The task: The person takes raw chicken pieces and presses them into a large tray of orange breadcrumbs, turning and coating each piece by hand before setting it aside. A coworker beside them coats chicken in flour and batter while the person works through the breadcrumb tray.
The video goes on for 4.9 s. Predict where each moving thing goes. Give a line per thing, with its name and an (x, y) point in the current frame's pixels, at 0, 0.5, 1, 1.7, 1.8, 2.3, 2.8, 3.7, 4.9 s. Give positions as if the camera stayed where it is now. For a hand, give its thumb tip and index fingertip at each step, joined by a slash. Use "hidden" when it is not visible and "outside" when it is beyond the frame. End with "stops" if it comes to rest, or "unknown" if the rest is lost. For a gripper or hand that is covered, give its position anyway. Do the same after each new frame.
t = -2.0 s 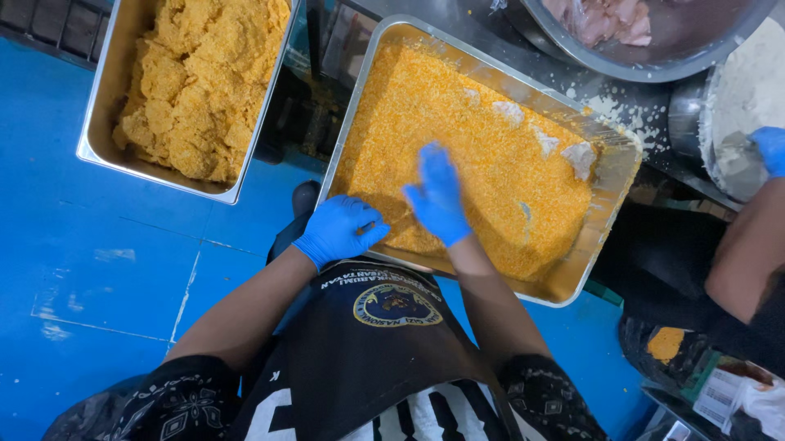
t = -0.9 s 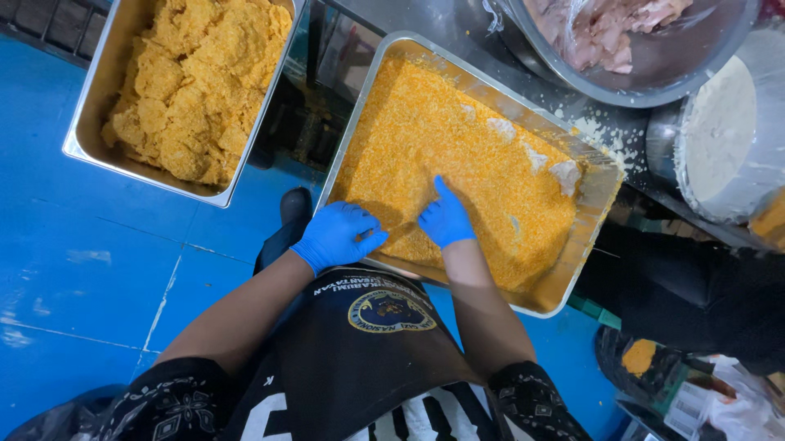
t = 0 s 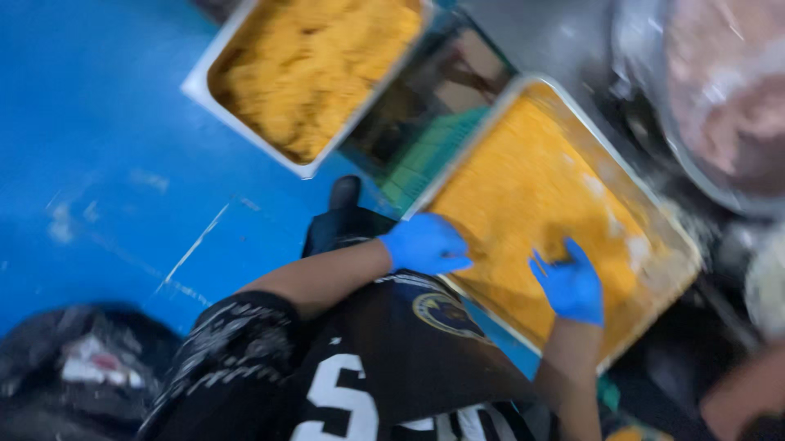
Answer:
breaded chicken piece: (554, 245) (371, 108) hidden hidden hidden hidden hidden hidden hidden
left hand: (466, 265)/(447, 259) (478, 258)/(471, 248) (472, 267)/(459, 259) (433, 253)/(429, 249) (434, 252)/(431, 247) (438, 252)/(432, 247) (440, 254)/(435, 249) (447, 257)/(438, 252) (459, 260)/(443, 256)
right hand: (569, 246)/(561, 239) (385, 105)/(373, 93) (514, 196)/(505, 188) (599, 243)/(569, 222) (593, 226)/(560, 207) (532, 223)/(523, 208) (514, 234)/(532, 210) (487, 253)/(512, 232) (482, 222)/(516, 197)

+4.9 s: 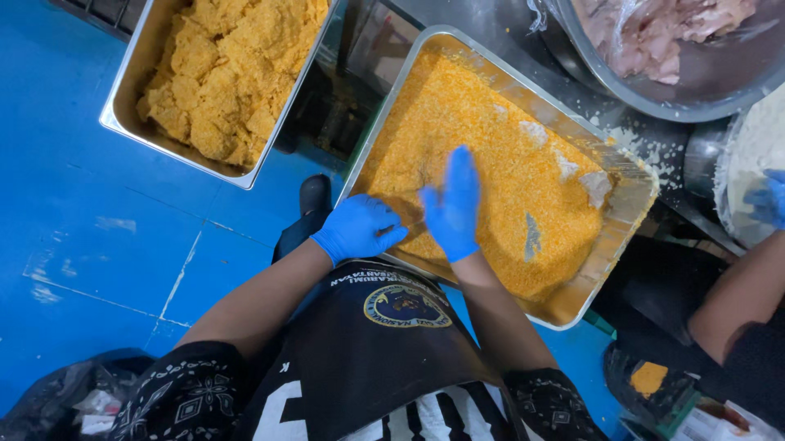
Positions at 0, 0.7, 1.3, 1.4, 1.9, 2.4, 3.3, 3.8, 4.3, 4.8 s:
breaded chicken piece: (429, 178) (413, 183) (441, 188) (435, 188) (453, 201) (447, 187) (245, 57) hidden hidden hidden
left hand: (403, 234)/(387, 234) (402, 251)/(379, 240) (408, 243)/(386, 234) (408, 241)/(388, 234) (408, 241)/(388, 233) (412, 240)/(393, 232) (418, 227)/(398, 222) (405, 235)/(391, 230) (387, 229)/(378, 227) (388, 223)/(382, 219)
right hand: (425, 190)/(453, 156) (399, 200)/(409, 162) (455, 180)/(467, 175) (464, 200)/(477, 190) (454, 174)/(463, 167) (462, 183)/(462, 170) (252, 41)/(245, 30) (484, 179)/(484, 173) (512, 198)/(493, 176) (587, 228)/(591, 235)

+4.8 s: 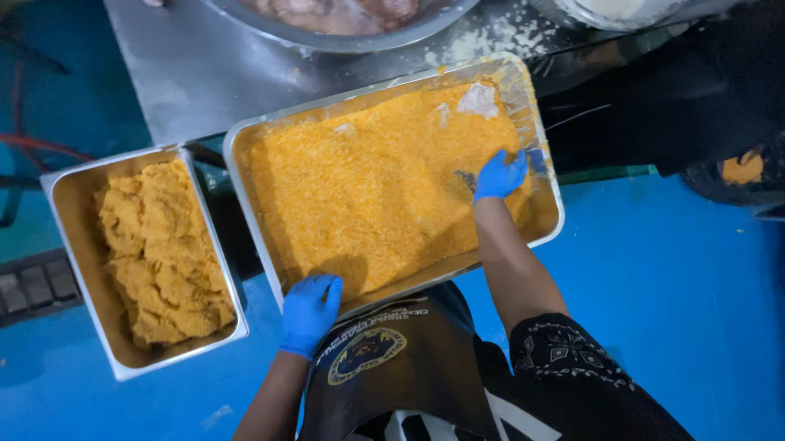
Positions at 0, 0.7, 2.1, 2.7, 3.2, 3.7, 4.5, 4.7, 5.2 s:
breaded chicken piece: hidden hidden hidden hidden (413, 197) (391, 211) (363, 219) (390, 202) (379, 188)
left hand: (339, 282)/(335, 283) (351, 238)/(309, 210) (394, 203)/(383, 178) (392, 198)/(363, 159) (393, 266)/(380, 234) (377, 280)/(368, 256) (355, 286)/(347, 265) (356, 282)/(347, 264) (360, 280)/(351, 260)
right hand: (503, 135)/(515, 135) (427, 193)/(440, 187) (469, 138)/(461, 144) (454, 114)/(434, 113) (436, 226)/(437, 182) (413, 213)/(409, 194) (354, 254)/(342, 209) (386, 198)/(394, 187) (391, 194)/(394, 180)

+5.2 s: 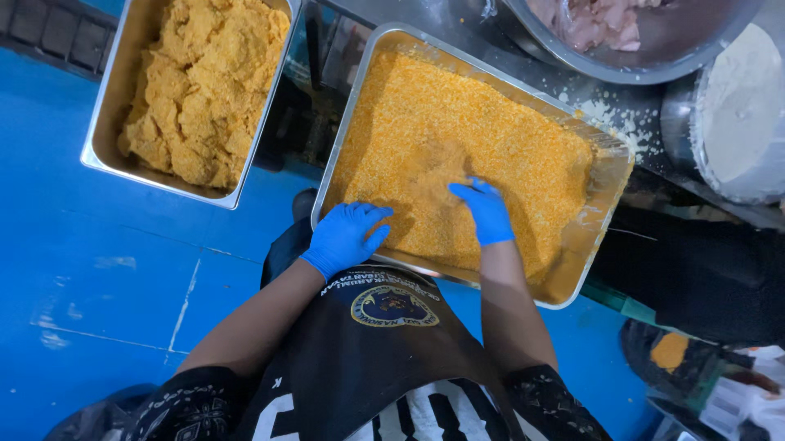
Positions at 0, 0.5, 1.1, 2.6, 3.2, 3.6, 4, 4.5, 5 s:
breaded chicken piece: (444, 169) (439, 151) hidden hidden hidden hidden hidden hidden hidden
breaded chicken piece: hidden hidden hidden (440, 191) (414, 183) (415, 176) (433, 175) (439, 167) (407, 185)
left hand: (385, 232)/(389, 211) (395, 228)/(398, 216) (387, 235)/(390, 223) (376, 231)/(377, 222) (378, 230)/(379, 220) (379, 230)/(380, 221) (382, 230)/(377, 226) stops
right hand: (452, 182)/(459, 172) (449, 153)/(440, 135) (467, 158)/(465, 155) (446, 232)/(466, 196) (432, 195)/(445, 169) (370, 205)/(397, 153) (422, 168)/(441, 146) (435, 175)/(452, 155) (431, 242)/(447, 219)

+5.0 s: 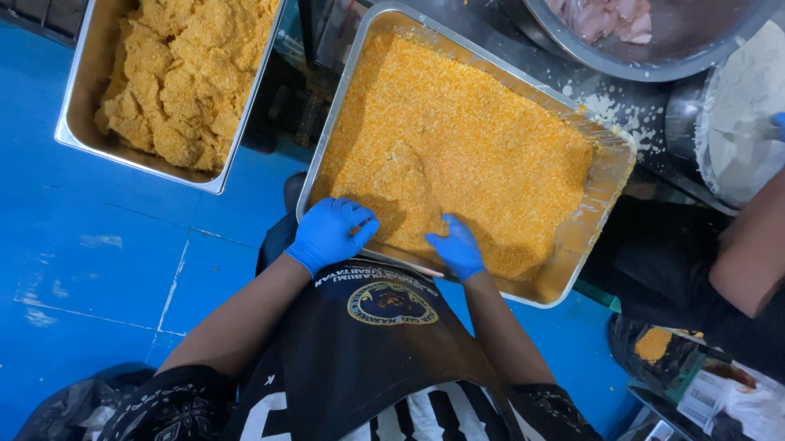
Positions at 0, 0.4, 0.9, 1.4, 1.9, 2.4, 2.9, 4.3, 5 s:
breaded chicken piece: (402, 181) (402, 181) (403, 174) (423, 173) (438, 159) (418, 168) (431, 176) hidden hidden
left hand: (375, 227)/(369, 222) (376, 227)/(367, 224) (380, 242)/(366, 233) (382, 236)/(369, 228) (381, 236)/(368, 229) (381, 237)/(369, 230) (383, 235)/(370, 231) (386, 229)/(374, 226) (360, 236)/(353, 232)
right hand: (424, 236)/(442, 212) (426, 180)/(445, 156) (364, 188)/(391, 137) (404, 165)/(424, 146) (429, 181)/(446, 155) (442, 225)/(438, 202) (417, 160)/(435, 156) (324, 97)/(329, 98) (538, 142)/(505, 138)

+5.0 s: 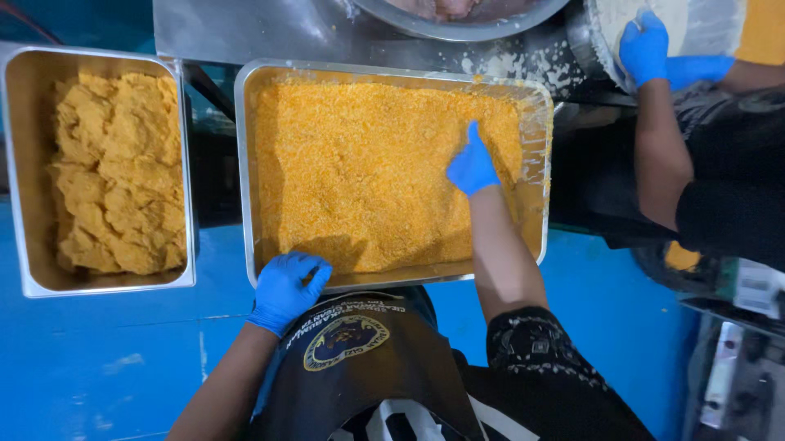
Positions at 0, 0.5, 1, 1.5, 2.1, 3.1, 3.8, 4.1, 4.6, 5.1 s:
breaded chicken piece: hidden hidden hidden (446, 122) (394, 185) (384, 182) (375, 191) (350, 191) stops
left hand: (329, 271)/(322, 270) (326, 261)/(318, 261) (328, 260)/(320, 260) (332, 261)/(324, 260) (335, 262)/(328, 262) (335, 261)/(327, 262) (338, 260)/(330, 261) stops
right hand: (465, 115)/(435, 123) (428, 117)/(408, 113) (412, 102)/(406, 110) (425, 126)/(431, 106) (427, 191)/(423, 181) (372, 204)/(374, 156) (398, 184)/(397, 167) (413, 206)/(423, 184) (334, 226)/(343, 172) (334, 229)/(334, 172)

